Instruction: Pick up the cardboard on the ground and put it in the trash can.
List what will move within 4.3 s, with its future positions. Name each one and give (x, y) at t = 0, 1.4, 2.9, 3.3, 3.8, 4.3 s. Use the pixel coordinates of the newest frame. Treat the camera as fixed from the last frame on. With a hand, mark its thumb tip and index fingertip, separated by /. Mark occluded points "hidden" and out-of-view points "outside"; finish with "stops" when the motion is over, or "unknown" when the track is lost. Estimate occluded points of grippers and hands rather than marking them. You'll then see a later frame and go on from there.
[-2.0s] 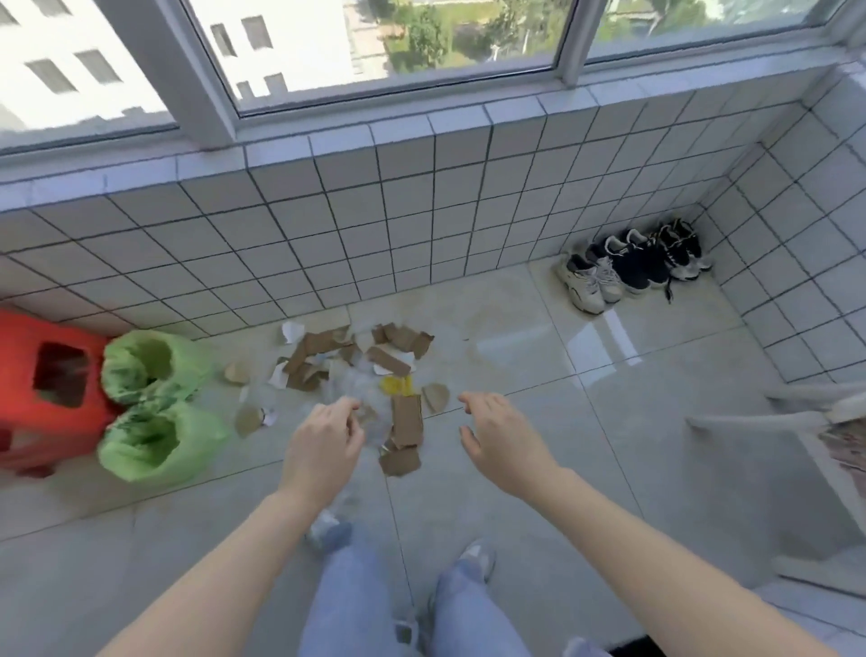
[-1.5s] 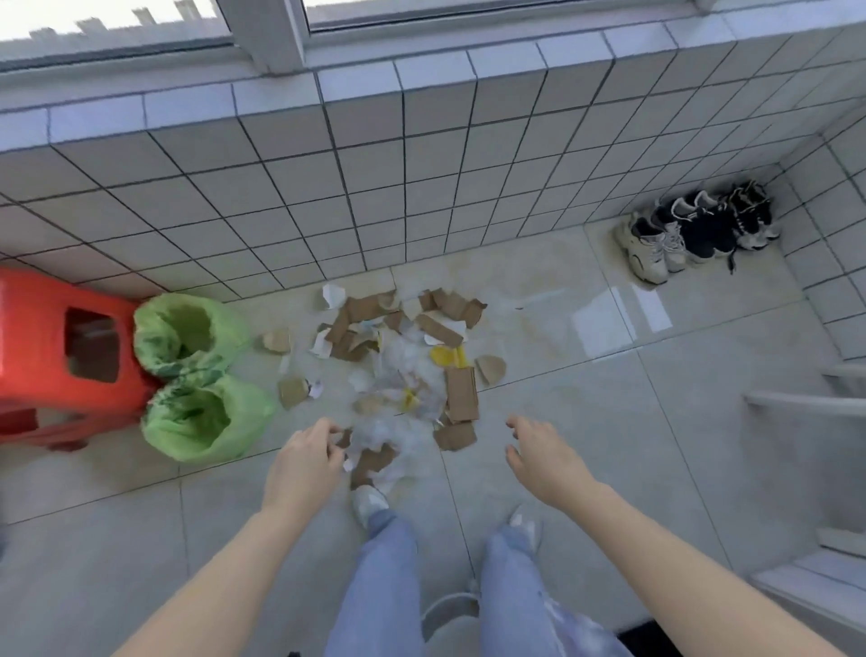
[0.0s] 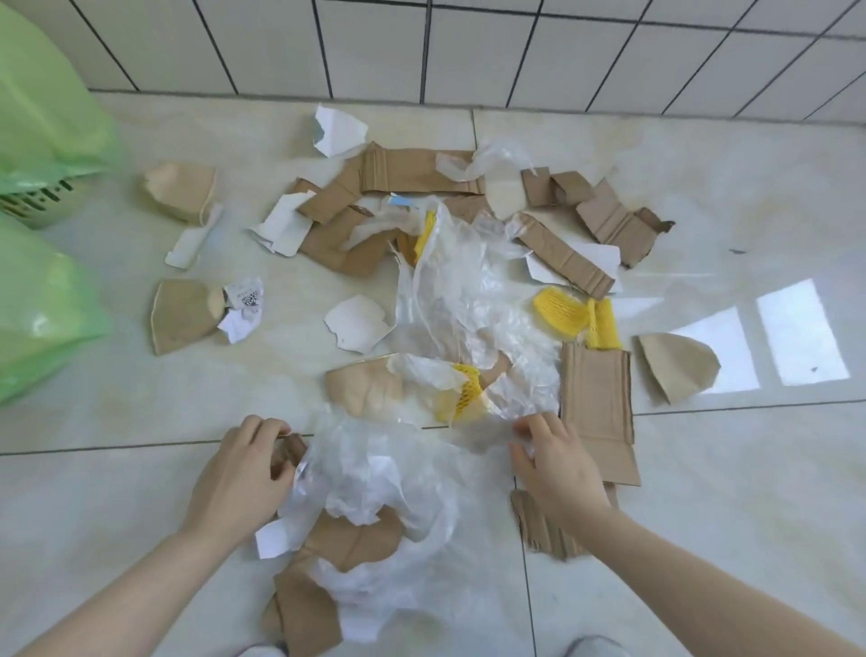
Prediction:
small torn cardboard piece: (290, 451) (280, 457) (343, 653) (337, 638) (313, 574) (231, 505)
large rectangular cardboard piece: (599, 406) (559, 405) (578, 594) (573, 590) (525, 529) (449, 461)
ridged cardboard scrap: (552, 526) (552, 526) (542, 550) (539, 552) hidden hidden
clear crumpled plastic wrap: (372, 465) (372, 465) (372, 465) (372, 465) (372, 465) (345, 465)
left hand: (280, 467)/(284, 439) (276, 476)/(278, 477) outside/(347, 638) (320, 634)/(340, 615) (304, 581)/(310, 567) (226, 519)/(249, 451)
right hand: (518, 438)/(518, 430) (547, 427)/(587, 397) (582, 596)/(539, 561) (574, 587)/(553, 550) (526, 538)/(524, 514) (437, 460)/(440, 438)

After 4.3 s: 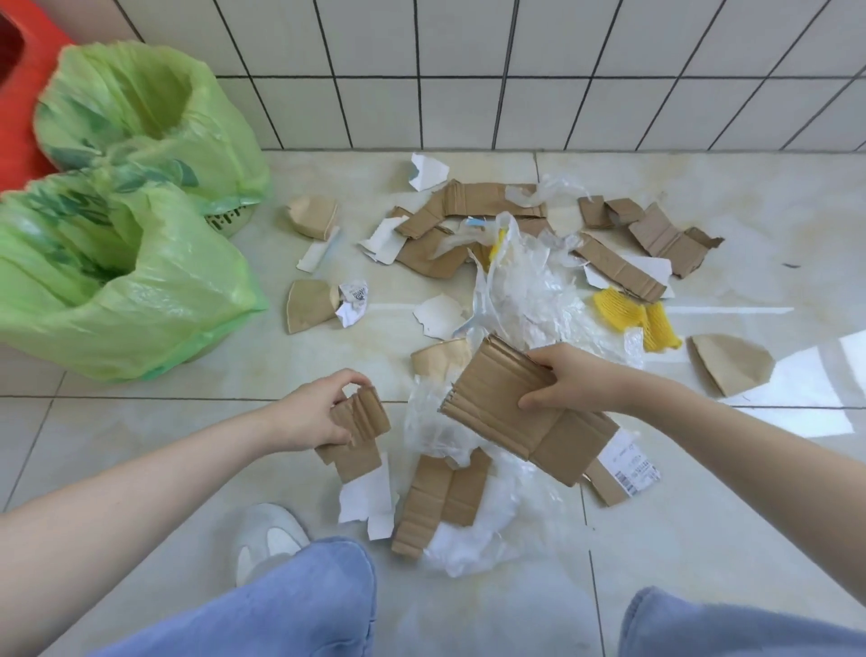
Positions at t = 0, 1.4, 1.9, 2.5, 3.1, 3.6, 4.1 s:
small torn cardboard piece: (355, 432) (295, 421) (199, 346) (209, 294) (299, 313) (334, 348) (187, 244)
large rectangular cardboard piece: (525, 409) (409, 426) (372, 312) (328, 215) (379, 213) (465, 233) (355, 185)
ridged cardboard scrap: hidden hidden (301, 326) (250, 205) (318, 198) (405, 231) (288, 220)
creased cardboard piece: (441, 497) (369, 445) (291, 215) (255, 90) hidden hidden (276, 106)
clear crumpled plastic wrap: (436, 417) hidden hidden (301, 311) (406, 335) (383, 393) (351, 386)
left hand: (351, 441)/(368, 394) (290, 426)/(285, 418) (193, 353)/(185, 341) (198, 302)/(203, 285) (284, 326)/(294, 306) (326, 359)/(312, 344) (188, 243)/(168, 218)
right hand: (517, 401)/(518, 387) (412, 425)/(430, 410) (356, 305)/(360, 294) (308, 211)/(314, 198) (366, 219)/(385, 208) (458, 230)/(474, 216) (336, 172)/(363, 141)

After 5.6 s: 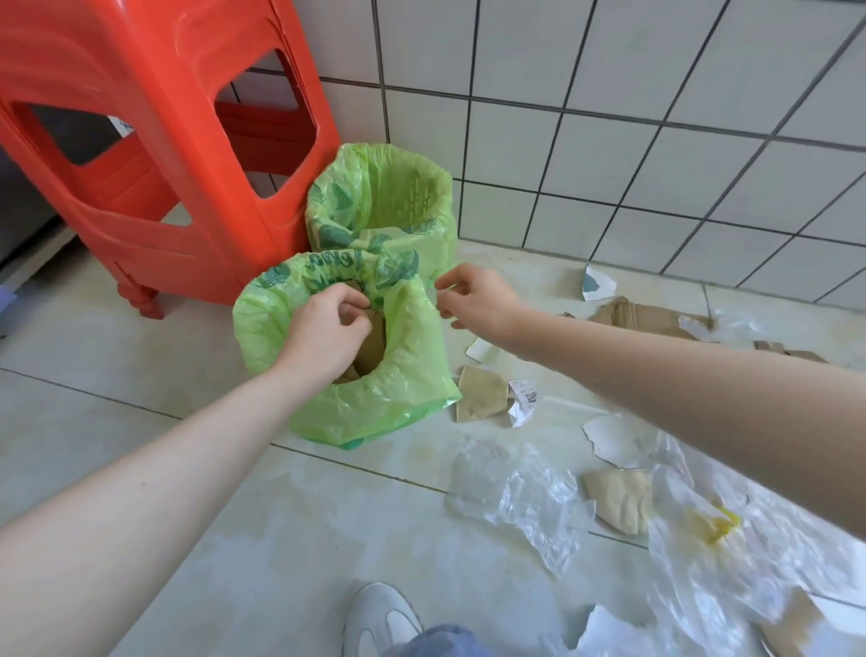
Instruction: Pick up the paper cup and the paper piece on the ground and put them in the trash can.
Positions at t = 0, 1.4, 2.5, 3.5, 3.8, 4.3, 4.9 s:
flattened brown paper cup: (480, 394) (486, 390) (490, 370) (531, 423) (535, 423) (511, 371) (332, 302)
crushed brown paper cup: (621, 499) (614, 489) (611, 455) (592, 437) (587, 440) (565, 387) (411, 274)
crumpled paper with QR code: (522, 401) (522, 401) (522, 401) (538, 381) (536, 382) (512, 340) hidden
white paper piece: (618, 439) (618, 439) (618, 439) hidden hidden (560, 423) (387, 310)
left hand: (362, 313)/(369, 302) (505, 426)/(503, 380) (490, 375)/(484, 379) (544, 414)/(533, 403) (542, 412)/(540, 409) (510, 369)/(506, 344) (322, 304)/(300, 283)
right hand: (439, 293)/(435, 288) (638, 538)/(615, 490) (606, 438)/(635, 445) (598, 430)/(607, 405) (590, 437)/(601, 422) (579, 372)/(571, 358) (428, 275)/(447, 255)

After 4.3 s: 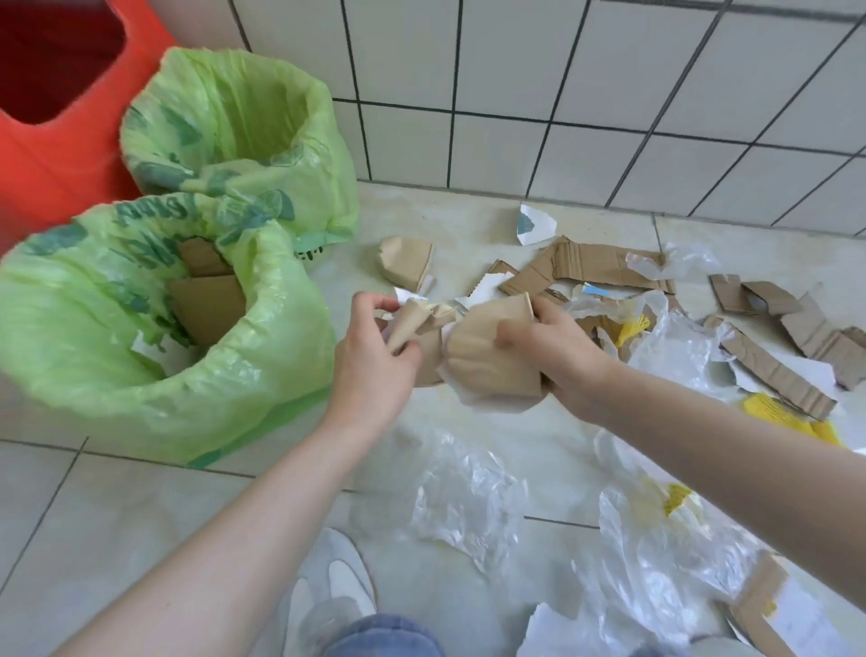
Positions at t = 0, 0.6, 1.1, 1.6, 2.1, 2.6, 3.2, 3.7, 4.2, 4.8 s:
flattened brown paper cup: (421, 339) (136, 266) (186, 358) stops
crushed brown paper cup: (492, 351) (272, 220) (214, 306) stops
squashed brown paper cup: (405, 261) (405, 261) (405, 261) (405, 261) (405, 261) (405, 261) (405, 261) (418, 262) (420, 266) (429, 257)
white paper piece: (484, 397) (236, 272) (204, 303) (175, 331) stops
blue and white paper box strip: (409, 304) (409, 304) (409, 304) (409, 304) (409, 304) (424, 297) (430, 293) (410, 243) (414, 252) (417, 239)
torn white paper box panel: (484, 289) (484, 289) (484, 289) (484, 289) (484, 289) (477, 311) (481, 358) (470, 340) (457, 326) (513, 224)
left hand: (409, 337)/(399, 304) (80, 268)/(41, 238) (127, 298)/(119, 264) (377, 293)/(385, 272) (423, 329)/(421, 305) (427, 304)/(404, 275) (418, 300)/(422, 273) (409, 253)/(406, 253) (418, 269)/(398, 262) (426, 257)/(417, 251)
right hand: (493, 333)/(489, 315) (244, 210)/(280, 180) (246, 239)/(273, 218) (498, 270)/(488, 262) (522, 317)/(517, 299) (507, 309)/(469, 265) (504, 355)/(489, 345) (490, 311)/(460, 311) (471, 303)/(448, 298) (518, 210)/(519, 212)

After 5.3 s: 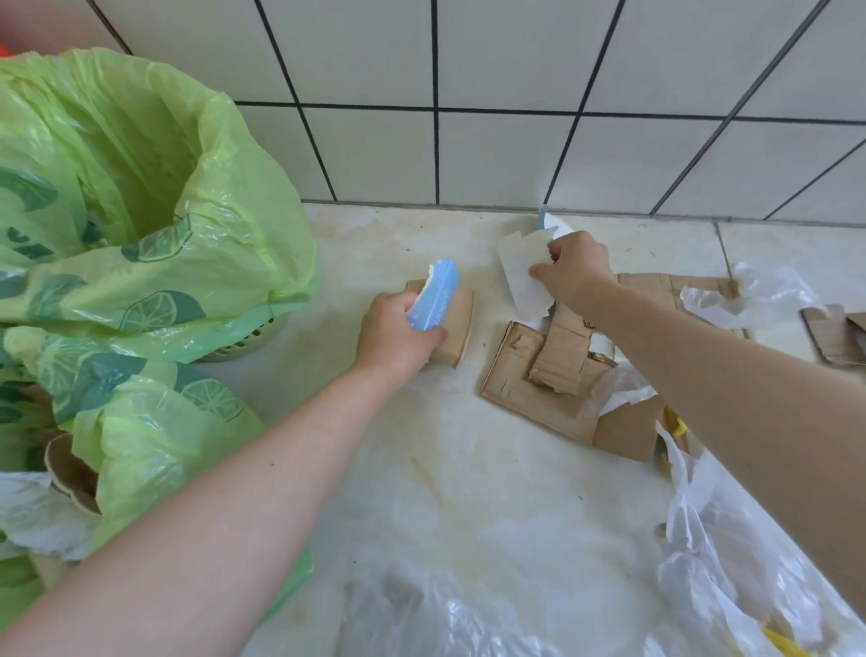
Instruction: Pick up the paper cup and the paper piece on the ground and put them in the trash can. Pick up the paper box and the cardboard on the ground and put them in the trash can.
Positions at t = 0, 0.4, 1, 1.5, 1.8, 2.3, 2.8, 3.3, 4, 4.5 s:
squashed brown paper cup: (449, 322) (428, 312) (108, 380) outside outside outside outside hidden hidden hidden
blue and white paper box strip: (432, 295) (405, 286) (41, 354) outside outside (1, 597) (1, 597) (1, 597) hidden hidden
torn white paper box panel: (526, 272) (505, 292) (341, 395) outside outside (19, 576) (19, 576) hidden hidden hidden
white and teal paper box corner: (553, 226) (521, 234) (361, 267) outside outside hidden hidden hidden hidden hidden
cardboard with barcode label: hidden hidden hidden hidden hidden hidden hidden (699, 448) (687, 425) (675, 418)
left hand: (439, 331)/(417, 329) (420, 323)/(397, 322) (58, 451)/(46, 452) outside outside outside (347, 581)/(362, 553) (538, 452)/(549, 448) (584, 442)/(616, 380) (586, 464)/(602, 385)
right hand: (539, 267)/(553, 275) (517, 285)/(521, 290) (356, 402)/(374, 406) outside outside outside (534, 476)/(513, 496) (672, 518)/(671, 502) (657, 462)/(698, 407) (703, 474)/(694, 436)

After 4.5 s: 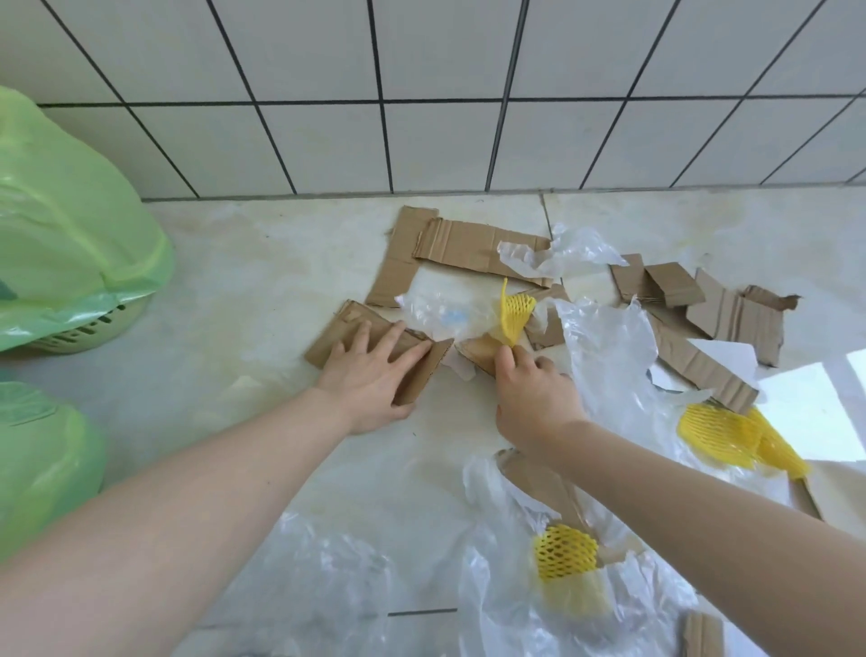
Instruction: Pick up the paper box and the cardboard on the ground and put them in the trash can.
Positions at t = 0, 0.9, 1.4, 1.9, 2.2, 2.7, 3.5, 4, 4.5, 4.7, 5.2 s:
cardboard with 4010 label: (379, 352) (333, 307) (410, 263) (408, 281) (419, 286) (442, 252) (466, 277) (450, 292) (369, 317) (357, 307) (364, 308)
cardboard with barcode label: (484, 354) (455, 418) (437, 389) (438, 378) (447, 393) (468, 365) (474, 389) (479, 397) (472, 372) (455, 346) (449, 375)
narrow cardboard strip: (401, 256) (401, 256) (401, 256) (401, 256) (401, 256) (438, 268) (448, 227) (423, 234) (366, 320) (362, 364) (356, 363)
small blue and white paper scrap: (455, 318) (455, 318) (436, 329) (448, 320) (455, 315) (467, 307) (476, 328) (483, 338) (478, 319) (460, 292) hidden
left hand: (418, 404)/(429, 334) (335, 262)/(304, 294) (402, 224)/(394, 231) (408, 255)/(397, 251) (416, 259)/(412, 257) (425, 232)/(427, 237) (459, 256)/(455, 257) (441, 259)/(429, 260) (363, 287)/(353, 315) (352, 282)/(349, 290) (355, 281)/(355, 278)
right hand: (512, 399)/(507, 368) (457, 427)/(460, 413) (438, 394)/(443, 349) (452, 368)/(451, 341) (455, 382)/(456, 372) (475, 353)/(470, 347) (483, 372)/(480, 360) (489, 382)/(490, 375) (477, 368)/(489, 362) (464, 339)/(489, 335) (457, 359)/(460, 361)

